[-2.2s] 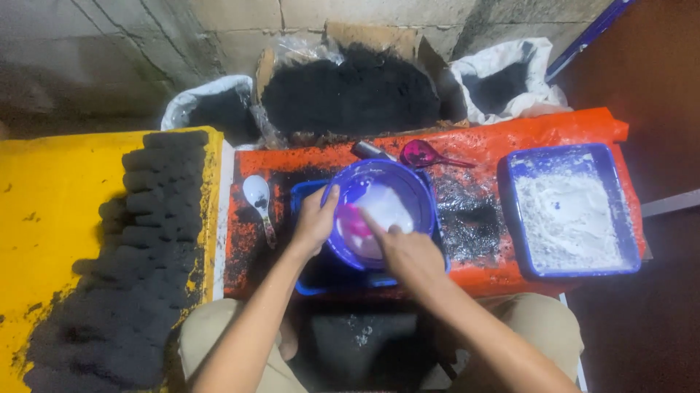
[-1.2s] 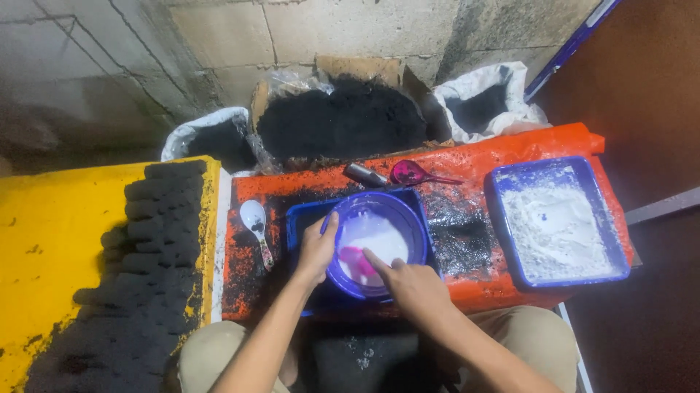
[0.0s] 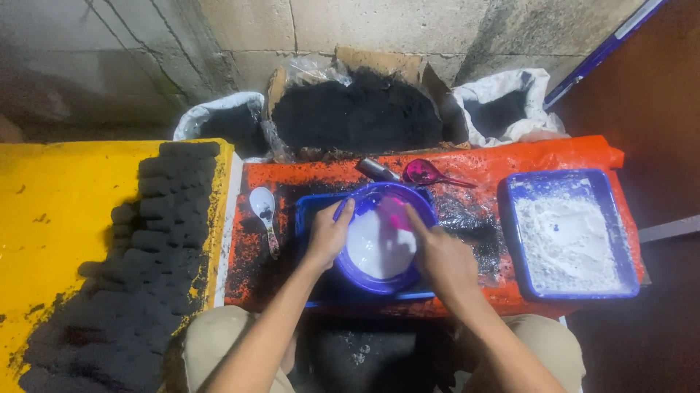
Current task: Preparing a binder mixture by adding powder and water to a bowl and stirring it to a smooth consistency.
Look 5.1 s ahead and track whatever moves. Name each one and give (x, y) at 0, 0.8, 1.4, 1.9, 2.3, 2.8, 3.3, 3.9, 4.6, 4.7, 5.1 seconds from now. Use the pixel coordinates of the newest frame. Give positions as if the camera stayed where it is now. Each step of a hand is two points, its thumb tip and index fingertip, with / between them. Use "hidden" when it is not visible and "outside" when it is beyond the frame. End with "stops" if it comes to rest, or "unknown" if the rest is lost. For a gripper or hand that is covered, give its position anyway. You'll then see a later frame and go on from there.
round purple plastic bowl: (384, 238) (379, 230) (376, 225) (371, 227) (372, 226) (381, 236) (379, 223) (375, 223) (370, 228) (370, 227) (377, 230)
bright pink plastic spoon: (398, 214) (379, 217) (389, 244) (358, 250) (393, 239) (370, 224) (370, 254) (390, 235) (384, 250) (385, 249) (373, 249)
left hand: (352, 198)/(360, 201) (342, 192)/(353, 198) (335, 193)/(347, 201) (334, 195)/(344, 204) (332, 194)/(344, 207) (345, 201)/(355, 215) (336, 193)/(349, 206) (333, 190)/(345, 201) (329, 198)/(337, 202) (333, 197)/(339, 202) (340, 199)/(347, 203)
right hand: (425, 247)/(409, 210) (407, 248)/(386, 211) (427, 263)/(398, 238) (388, 266)/(369, 246) (431, 261)/(405, 237) (384, 245)/(376, 219) (410, 276)/(381, 250) (427, 258)/(403, 233) (408, 269)/(399, 263) (406, 275)/(399, 266) (388, 265)/(385, 263)

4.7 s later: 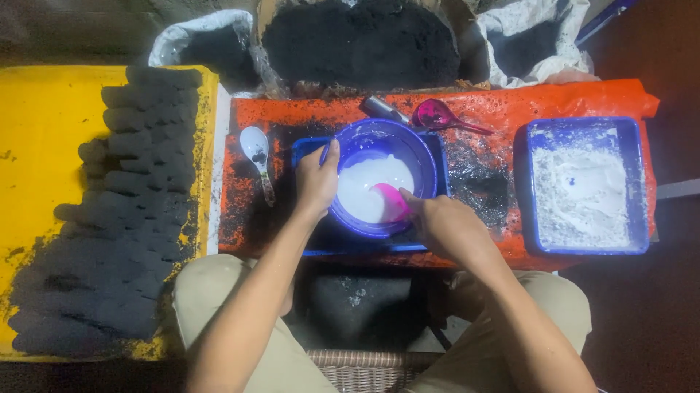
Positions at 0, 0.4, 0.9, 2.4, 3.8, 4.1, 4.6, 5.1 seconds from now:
round purple plastic bowl: (377, 177) (385, 180) (392, 182) (386, 183) (393, 188) (393, 188) (389, 186) (388, 182)
bright pink plastic spoon: (394, 202) (380, 201) (373, 179) (404, 182) (418, 176) (369, 191) (416, 169) (396, 208)
left hand: (335, 140)/(342, 146) (345, 143)/(351, 147) (355, 142)/(366, 150) (345, 144)/(356, 159) (353, 148)/(366, 159) (353, 146)/(363, 155) (351, 146)/(364, 158) (345, 142)/(358, 153)
right hand: (417, 231)/(408, 221) (396, 220)/(392, 216) (413, 201)/(388, 172) (431, 213)/(415, 179) (441, 206)/(432, 178) (394, 212)/(382, 192) (438, 201)/(428, 172) (428, 235)/(411, 215)

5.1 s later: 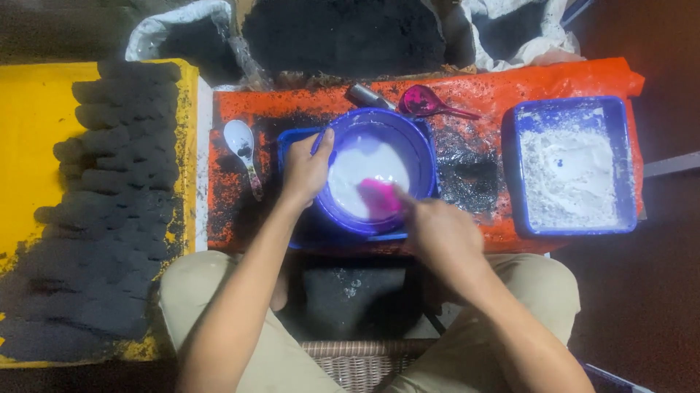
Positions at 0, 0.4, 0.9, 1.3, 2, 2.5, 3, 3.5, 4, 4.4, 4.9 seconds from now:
bright pink plastic spoon: (382, 195) (369, 154) (395, 152) (352, 176) (348, 203) (372, 156) (396, 186) (359, 207) (352, 180) (395, 179) (351, 195)
left hand: (328, 131)/(342, 141) (335, 137)/(347, 146) (330, 136)/(344, 147) (336, 135)/(348, 144) (332, 133)/(346, 146) (341, 135)/(350, 141) (335, 130)/(347, 140) stops
right hand: (414, 221)/(397, 203) (397, 189)/(385, 155) (425, 182)/(412, 157) (384, 201)/(361, 180) (392, 222)/(361, 198) (400, 190)/(382, 161) (429, 214)/(410, 184) (397, 226)/(376, 205) (386, 204)/(364, 178) (426, 204)/(409, 180) (390, 225)/(368, 192)

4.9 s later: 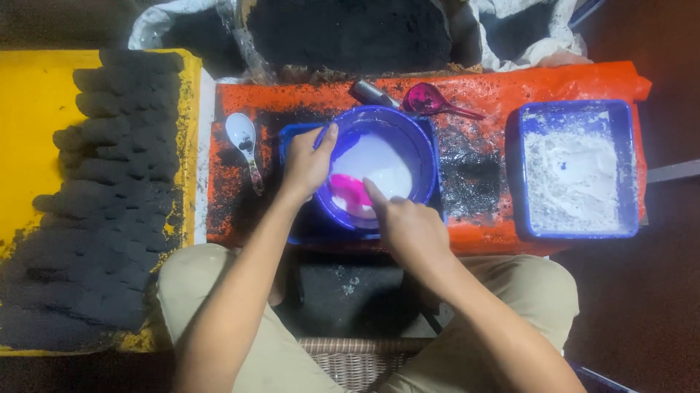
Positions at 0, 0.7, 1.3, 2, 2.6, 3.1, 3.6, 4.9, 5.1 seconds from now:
bright pink plastic spoon: (352, 192) (352, 194) (364, 170) (390, 164) (395, 153) (389, 190) (353, 189) (375, 155) (355, 200)
right hand: (391, 223)/(369, 189) (394, 214)/(369, 190) (401, 192)/(390, 185) (419, 193)/(406, 172) (425, 186)/(411, 156) (425, 215)/(408, 191) (391, 213)/(368, 185) (406, 192)/(388, 154) (394, 224)/(371, 198)

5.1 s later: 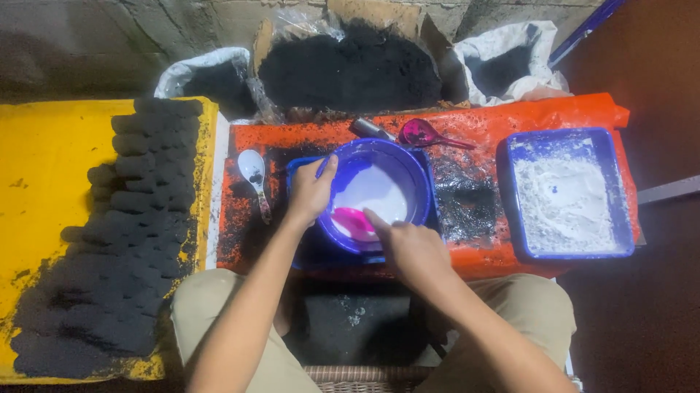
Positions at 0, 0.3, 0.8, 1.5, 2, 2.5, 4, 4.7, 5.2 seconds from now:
bright pink plastic spoon: (355, 223) (401, 193) (355, 222) (354, 211) (386, 179) (396, 212) (396, 213) (370, 229) (377, 183)
right hand: (392, 243)/(370, 220) (429, 223)/(417, 194) (389, 244)/(369, 220) (386, 236)/(371, 211) (410, 212)/(400, 182) (428, 241)/(410, 217) (423, 235)/(409, 217) (409, 252)/(385, 228) (404, 214)/(390, 187)

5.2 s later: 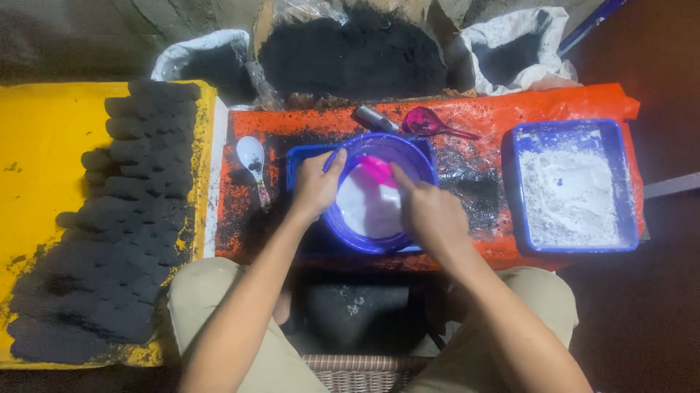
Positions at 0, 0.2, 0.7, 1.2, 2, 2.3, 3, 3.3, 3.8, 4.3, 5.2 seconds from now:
bright pink plastic spoon: (380, 171) (367, 203) (392, 165) (395, 201) (365, 191) (394, 211) (377, 211) (407, 177) (377, 213) (377, 170) (382, 168)
right hand: (407, 204)/(394, 175) (402, 221)/(384, 200) (421, 202)/(408, 167) (435, 230)/(410, 197) (392, 208)/(392, 208) (424, 230)/(418, 230) (404, 229)/(400, 226) (431, 202)/(430, 194) (407, 231)/(402, 235) (410, 199)/(395, 177) (417, 192)/(405, 188)

